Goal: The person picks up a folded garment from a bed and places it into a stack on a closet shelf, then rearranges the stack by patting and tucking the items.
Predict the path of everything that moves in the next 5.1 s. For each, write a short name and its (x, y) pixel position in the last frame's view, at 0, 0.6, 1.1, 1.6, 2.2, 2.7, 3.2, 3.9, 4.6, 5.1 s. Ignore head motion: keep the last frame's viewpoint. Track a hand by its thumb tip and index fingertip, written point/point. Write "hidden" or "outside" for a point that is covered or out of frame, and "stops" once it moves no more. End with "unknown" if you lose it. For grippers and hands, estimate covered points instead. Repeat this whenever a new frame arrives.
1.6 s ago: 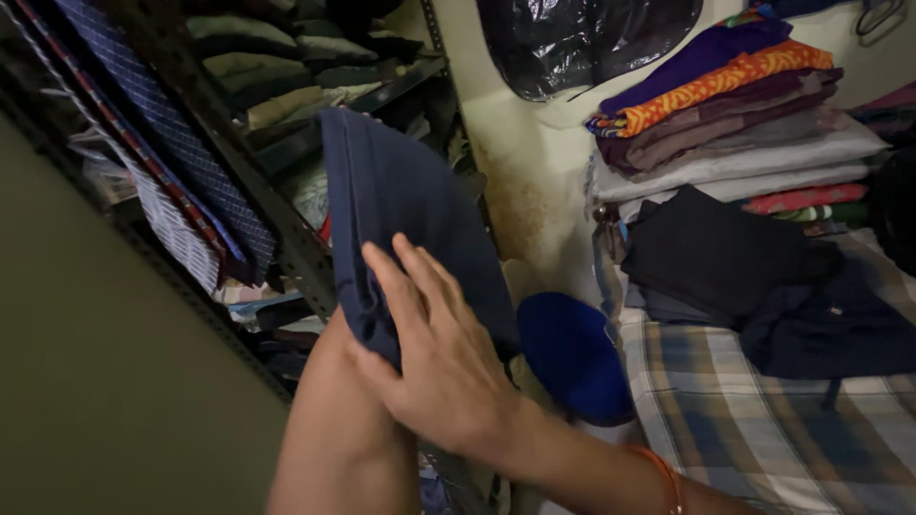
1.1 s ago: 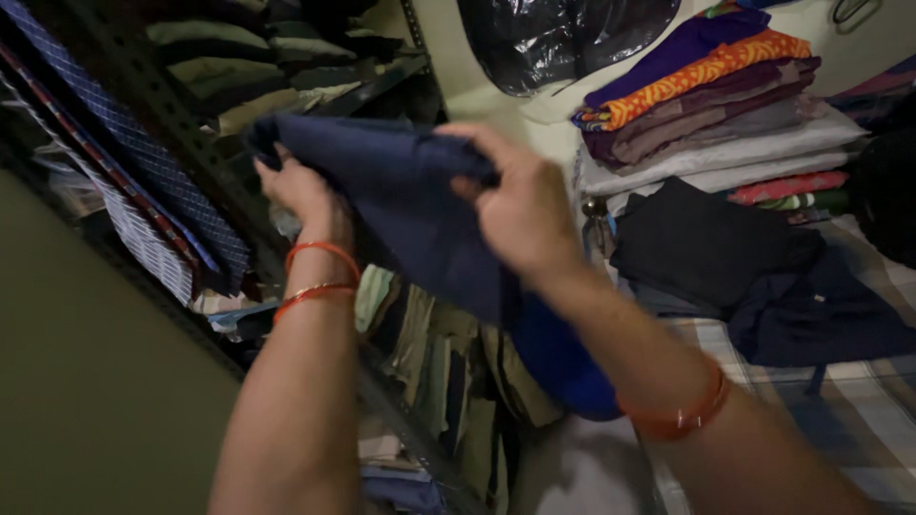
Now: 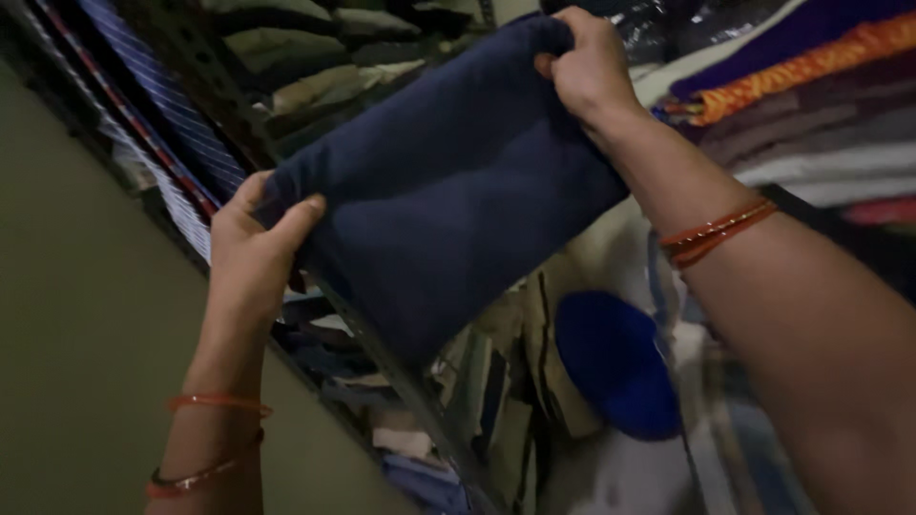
folded navy blue garment: (444, 186) (381, 123) (367, 103) (358, 130) (372, 137) (364, 119) (388, 63) (358, 114) (367, 157) (370, 145)
left hand: (316, 194)/(310, 179) (291, 119)/(270, 91) (259, 112)/(225, 81) (257, 126)/(238, 114) (286, 120)/(270, 101) (293, 89)/(275, 82) outside (321, 118)/(317, 79) (341, 157)/(340, 119) (348, 188)/(347, 140)
right hand: (538, 56)/(535, 29) (469, 12)/outside outside (372, 52)/(363, 22) (385, 57)/(381, 47) (398, 58)/(386, 48) outside (357, 71)/(373, 43) unknown

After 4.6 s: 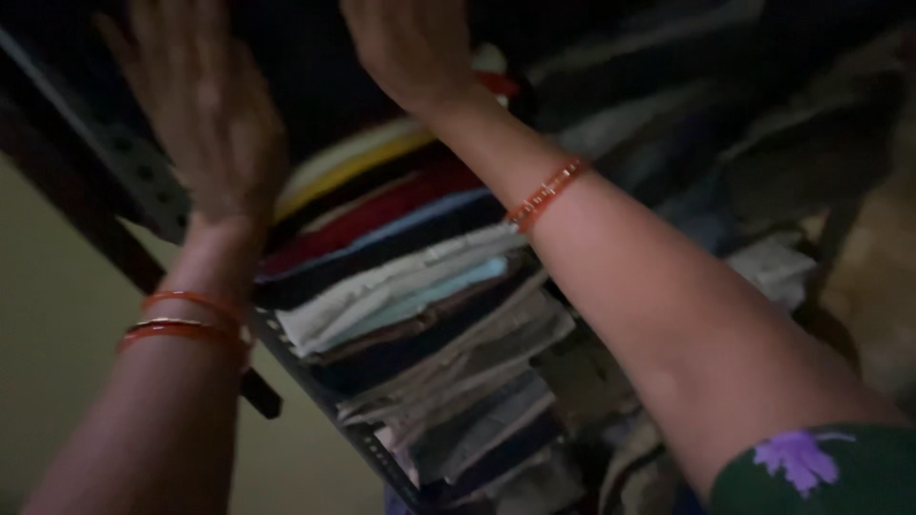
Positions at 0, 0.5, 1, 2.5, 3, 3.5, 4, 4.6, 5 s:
folded navy blue garment: (315, 64) (296, 40) (273, 19) (319, 57) (333, 37) (314, 64) (317, 103) (305, 104) (352, 80)
left hand: (229, 53)/outside (254, 115)/(222, 18) (284, 144)/(261, 59) (287, 85)/(278, 106) (298, 87)/(300, 8) (285, 104)/(294, 110) (292, 85)/(290, 77) (291, 51)/(269, 11) (277, 54)/(247, 22)

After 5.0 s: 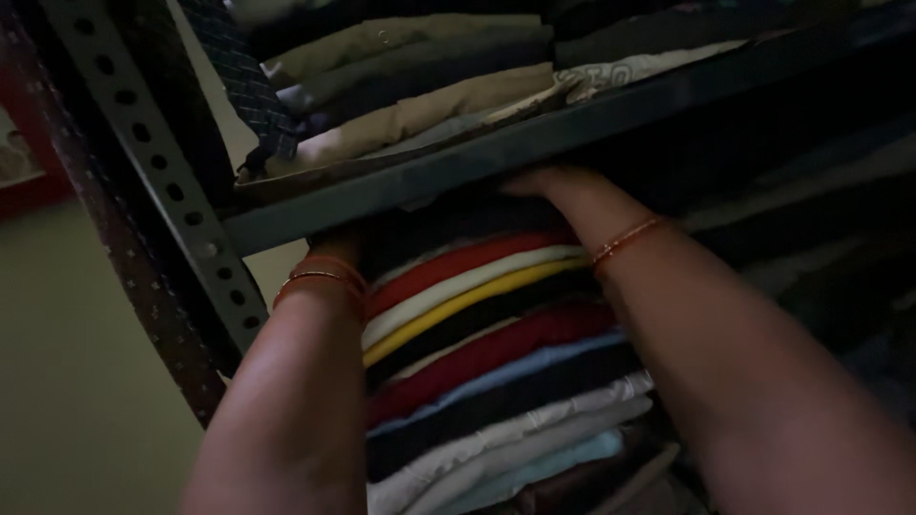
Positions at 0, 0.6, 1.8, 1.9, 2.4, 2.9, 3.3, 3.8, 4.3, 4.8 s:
folded navy blue garment: (451, 222) (442, 231) (426, 235) (434, 219) (429, 247) (412, 244) (444, 223) (427, 239) (447, 228) (447, 222)
left hand: (385, 199)/(363, 173) (386, 208)/(356, 181) (466, 288)/(471, 247) (474, 262)/(471, 250) (559, 282)/(514, 275) (522, 280)/(502, 262) (543, 305)/(519, 255) (539, 300)/(521, 297) (564, 327)/(539, 290) (483, 301)/(491, 284)
right hand: (475, 172)/(484, 144) (490, 187)/(500, 187) (563, 198)/(534, 175) (560, 197)/(549, 186) (534, 200)/(503, 175) (508, 272)/(495, 250) (428, 271)/(443, 271) (436, 253)/(455, 240) (414, 274)/(428, 243) (467, 257)/(478, 241)

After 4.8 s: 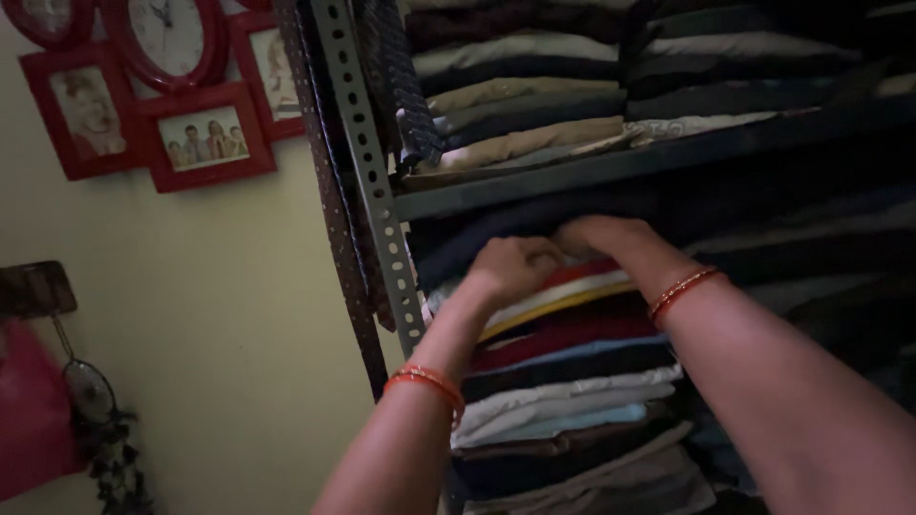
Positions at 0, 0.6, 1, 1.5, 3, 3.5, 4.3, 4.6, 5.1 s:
folded navy blue garment: (530, 217) (528, 215) (514, 216) (527, 224) (526, 217) (531, 218) (536, 238) (526, 226) (498, 235)
left hand: (557, 267)/(562, 259) (559, 262)/(549, 242) (554, 262)/(546, 237) (546, 266)/(546, 242) (524, 306)/(510, 244) (504, 276)/(510, 227) (555, 220)/(551, 224) (555, 231)/(553, 233) (548, 246)/(551, 250)
right hand: (542, 244)/(550, 236) (548, 204)/(565, 182) (549, 186)/(566, 175) (597, 239)/(606, 243) (570, 310)/(552, 225) (563, 256)/(564, 202) (568, 279)/(577, 221) (559, 209)/(560, 210) (514, 193)/(523, 194)

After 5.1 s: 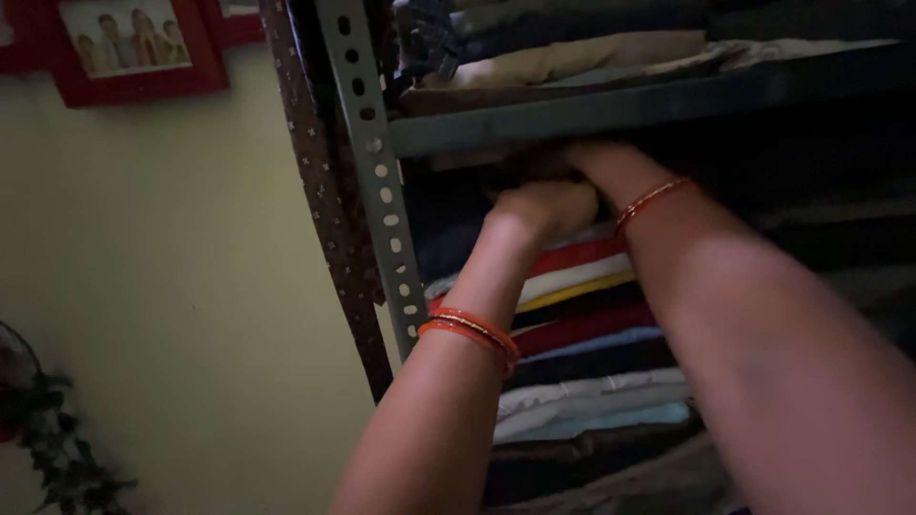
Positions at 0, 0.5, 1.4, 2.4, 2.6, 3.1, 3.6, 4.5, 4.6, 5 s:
folded navy blue garment: (515, 189) (547, 201) (518, 202) (512, 209) (507, 203) (522, 215) (537, 200) (570, 193) stops
left hand: (587, 207)/(584, 211) (518, 182)/(516, 187) (498, 162)/(486, 149) (504, 164)/(497, 151) (506, 164)/(499, 150) (512, 173)/(503, 158) (541, 172)/(533, 172) (556, 166)/(548, 154) (552, 166)/(544, 154) (525, 161)/(519, 159)
right hand: (537, 137)/(545, 139) (521, 140)/(529, 138) (512, 156)/(521, 145) (514, 153)/(527, 136) (511, 151)/(523, 132) (524, 170)/(532, 145) (536, 169)/(549, 143) (581, 143)/(594, 141) (589, 139)/(599, 141) (642, 148)/(632, 160)

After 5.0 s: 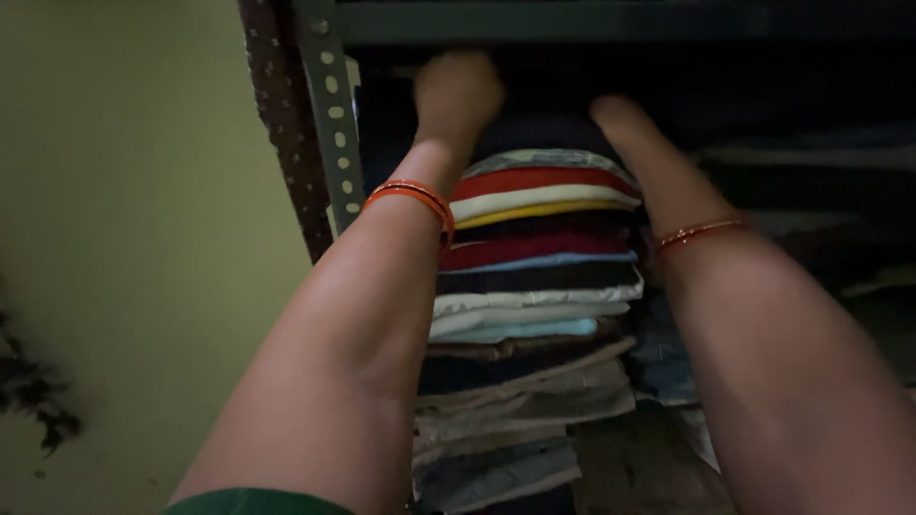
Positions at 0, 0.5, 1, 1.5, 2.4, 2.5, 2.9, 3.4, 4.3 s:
folded navy blue garment: (530, 126) (515, 114) (514, 111) (507, 114) (478, 112) (469, 111) (482, 99) (517, 84) (507, 101)
left hand: (487, 77)/(482, 76) (445, 121)/(438, 106) (504, 145)/(491, 90) (498, 156)/(482, 101) (488, 199)/(473, 146) (483, 199)/(465, 151) (480, 196)/(463, 139) (503, 128)/(481, 96) (454, 149)/(475, 92)
right hand: (600, 82)/(591, 96) (626, 123)/(636, 131) (513, 165)/(542, 87) (511, 164)/(535, 100) (475, 134)/(477, 90) (461, 145)/(477, 99) (510, 127)/(503, 77) (555, 136)/(549, 69) (571, 165)/(545, 76)

